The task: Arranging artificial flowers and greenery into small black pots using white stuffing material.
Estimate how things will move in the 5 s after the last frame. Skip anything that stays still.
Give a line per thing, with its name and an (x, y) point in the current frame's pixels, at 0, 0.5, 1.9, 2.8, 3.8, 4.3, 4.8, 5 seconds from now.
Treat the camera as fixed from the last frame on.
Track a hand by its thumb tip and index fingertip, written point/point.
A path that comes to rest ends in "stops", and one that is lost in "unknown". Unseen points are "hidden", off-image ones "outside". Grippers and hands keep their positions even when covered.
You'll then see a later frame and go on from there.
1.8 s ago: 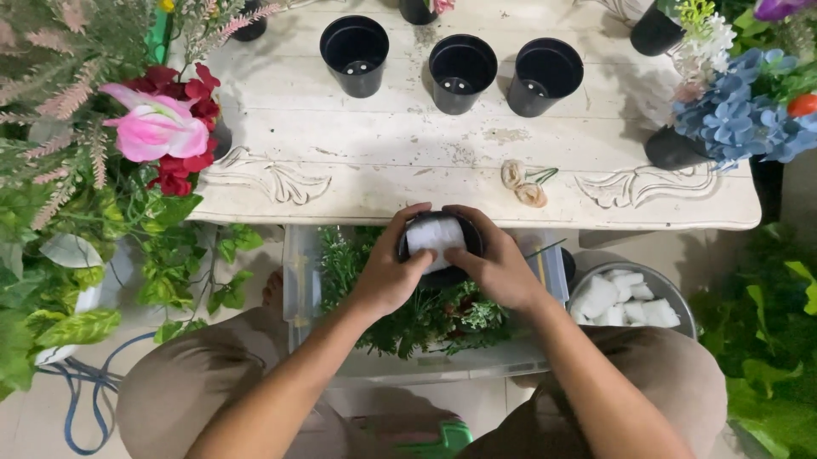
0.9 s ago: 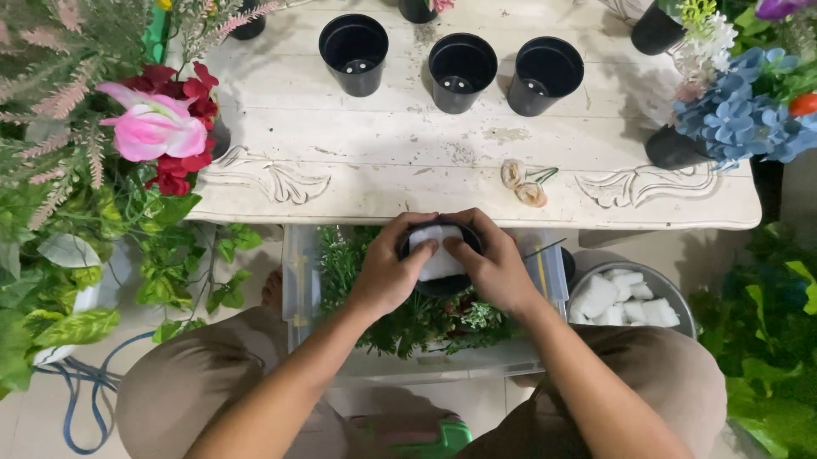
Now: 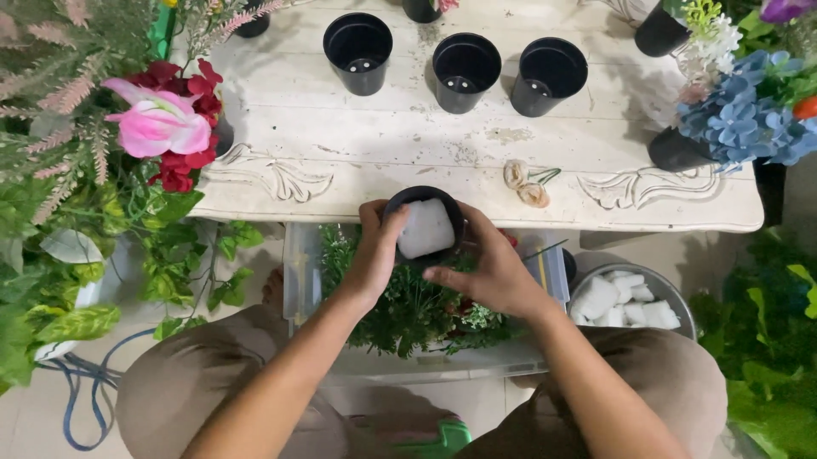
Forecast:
black pot with white stuffing: (424, 226) (443, 189) (436, 177) (436, 184) (478, 292) (477, 302) (483, 314) (488, 318)
green leafy sprig: hidden hidden hidden (440, 287) (536, 130) (522, 138) (518, 145) (511, 145)
left hand: (401, 201)/(394, 201) (432, 210)/(410, 187) (412, 265)/(413, 257) (444, 225)/(396, 161) (499, 343)/(473, 260) (510, 353)/(466, 259) (494, 362)/(470, 275) (485, 358)/(487, 282)
right hand: (429, 276)/(447, 203) (446, 231)/(477, 186) (465, 297)/(449, 291) (555, 279)/(530, 282) (496, 253)/(490, 229) (480, 259)/(480, 243) (483, 270)/(495, 256) (492, 274)/(500, 261)

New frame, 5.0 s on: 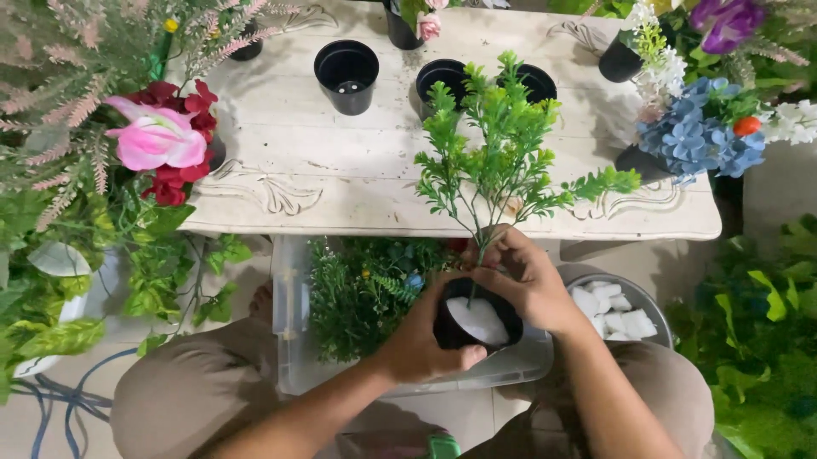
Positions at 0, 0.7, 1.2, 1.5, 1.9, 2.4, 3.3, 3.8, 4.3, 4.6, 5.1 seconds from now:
black pot with white stuffing: (477, 317) (476, 318) (480, 322) (478, 321) (468, 307) (463, 298) (435, 203) stops
green leafy sprig: (495, 156) (538, 165) (516, 168) (510, 170) (506, 186) (514, 173) (460, 101) (457, 91) (455, 105) (455, 98) (455, 98)
left hand: (476, 353)/(476, 283) (484, 359)/(477, 288) (486, 369)/(478, 286) (485, 364)/(477, 288) (476, 351)/(466, 272) (469, 350)/(456, 259) (450, 236)/(405, 188) (456, 234)/(408, 187) (430, 215)/(400, 182) (431, 212)/(405, 171) (439, 218)/(425, 187)
right hand: (480, 276)/(487, 263) (504, 260)/(499, 266) (493, 265)/(484, 273) (483, 270)/(477, 282) (476, 281)/(483, 282) (480, 274)/(473, 252) (454, 232)/(476, 188) (454, 233)/(477, 191) (461, 232)/(473, 196) (493, 225)/(490, 194) (503, 241)/(504, 212)

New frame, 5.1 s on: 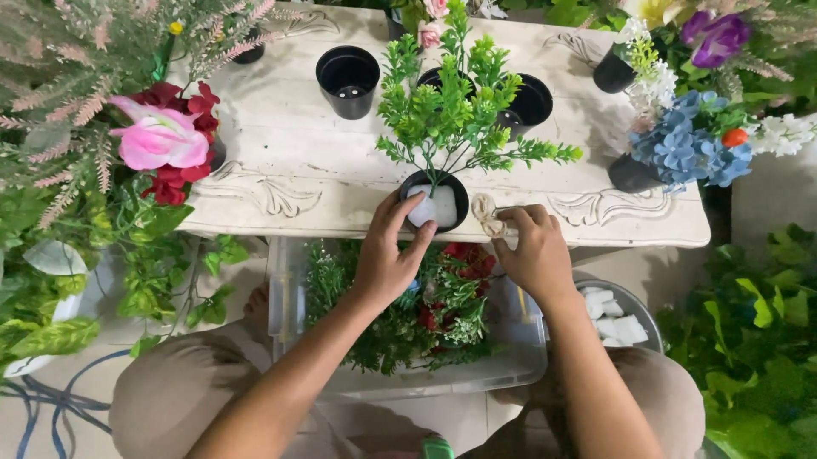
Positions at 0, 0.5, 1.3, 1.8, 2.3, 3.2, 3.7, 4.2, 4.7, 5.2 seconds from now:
blue rose with leaves: (414, 286) (414, 286) (414, 286) hidden hidden (443, 274) (496, 268) (494, 299) (486, 318) (420, 308)
left hand: (438, 221)/(424, 190) (441, 219)/(425, 183) (435, 217)/(432, 201) (435, 221)/(438, 213) (446, 239)/(452, 220) (420, 231)/(432, 220) (426, 238)/(434, 215) (428, 238)/(434, 231) (433, 237)/(428, 235) (435, 237)/(428, 236)
right hand: (500, 244)/(501, 216) (484, 232)/(495, 194) (469, 227)/(474, 206) (469, 248)/(472, 250) (416, 306)/(417, 296) (431, 288)/(437, 275) (481, 278)/(481, 262) (494, 270)/(478, 250) (469, 285)/(445, 256) (461, 275)/(434, 270)

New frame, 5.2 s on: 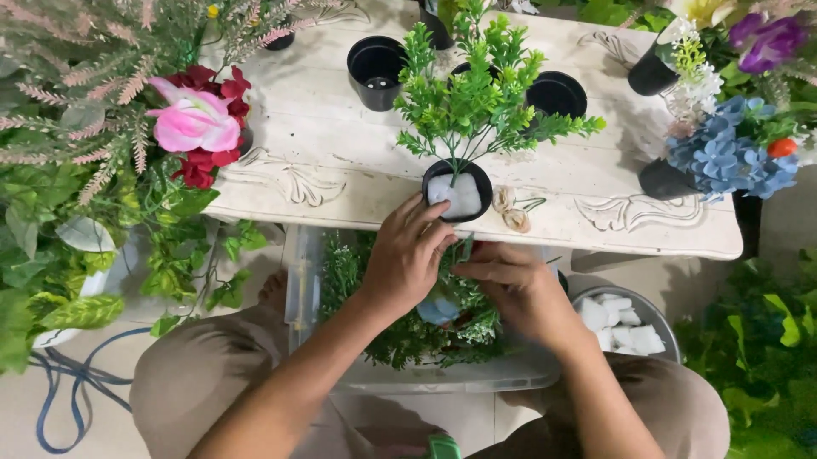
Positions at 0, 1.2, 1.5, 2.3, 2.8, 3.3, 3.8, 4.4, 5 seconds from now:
black pot with white stuffing: (456, 191) (452, 195) (456, 207) (461, 210) (462, 212) (463, 211) (464, 209) (463, 210) (445, 193)
green leafy sprig: (474, 93) (474, 93) (484, 107) (494, 120) (500, 127) (497, 125) (493, 121) (499, 122) (452, 89)
blue rose with leaves: (439, 306) (508, 319) (545, 300) (537, 239) (528, 234) (524, 234) (531, 210) (514, 192) (566, 192)
left hand: (458, 234)/(451, 233) (443, 227)/(450, 215) (452, 238)/(456, 222) (453, 250)/(455, 217) (446, 251)/(455, 224) (445, 256)/(454, 222) (450, 248)/(454, 221) (472, 251)/(460, 223) (452, 226)/(438, 203)
right hand: (483, 274)/(455, 268) (494, 265)/(500, 248) (503, 260)/(507, 242) (484, 238)/(480, 221) (474, 237)/(475, 218) (472, 243)/(484, 227) (483, 228)/(471, 220) (494, 223)/(499, 239) (510, 218)/(496, 211)

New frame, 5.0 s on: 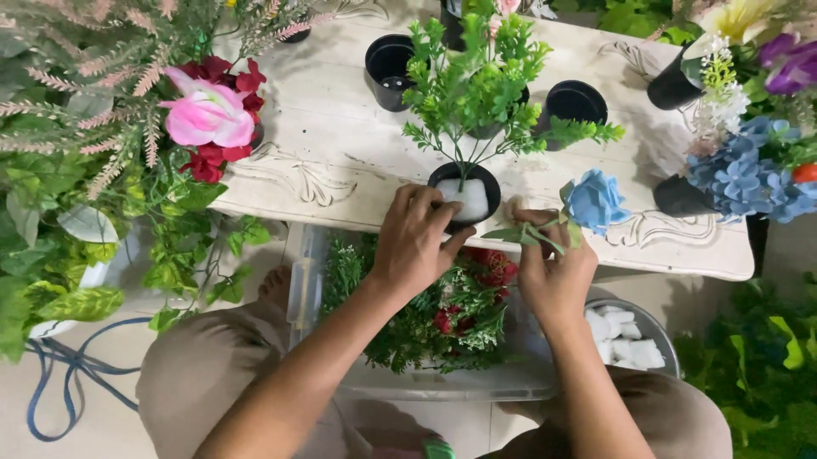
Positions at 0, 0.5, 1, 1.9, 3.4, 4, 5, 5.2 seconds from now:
black pot with white stuffing: (463, 196) (467, 197) (479, 209) stops
green leafy sprig: (483, 92) (485, 96) (521, 115) (527, 123) (523, 123) (531, 120) stops
blue rose with leaves: (594, 203) (586, 207) (590, 204) (574, 196) (563, 198) (530, 198) (540, 184) (550, 195)
left hand: (468, 230)/(456, 206) (451, 228)/(468, 219) (471, 241)/(470, 222) (470, 240)/(475, 234) stops
right hand: (531, 225)/(518, 218) (524, 246)/(528, 247) (518, 227)/(524, 238) (509, 213)/(514, 225) (496, 218)/(505, 227) (498, 217)/(503, 221) (482, 220)/(505, 220) (483, 228)/(495, 208)

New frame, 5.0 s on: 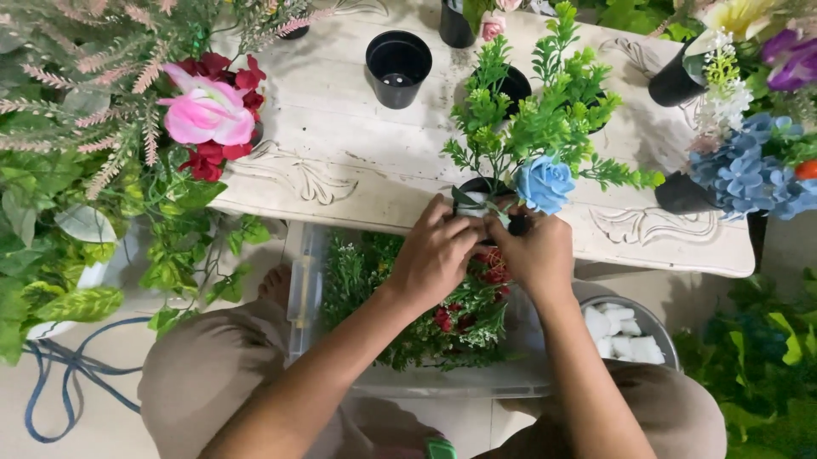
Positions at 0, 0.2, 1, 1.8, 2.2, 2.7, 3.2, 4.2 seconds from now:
blue rose with leaves: (544, 184) (554, 194) (531, 186) (512, 199) (506, 211) (505, 207) (510, 203) (498, 208)
right hand: (484, 220)/(507, 220) (486, 228)/(497, 208) (498, 221)/(510, 221) (484, 227)/(516, 237) (494, 231)/(507, 243) (505, 234)/(512, 237) (499, 232)/(517, 231) (489, 233)/(508, 234)

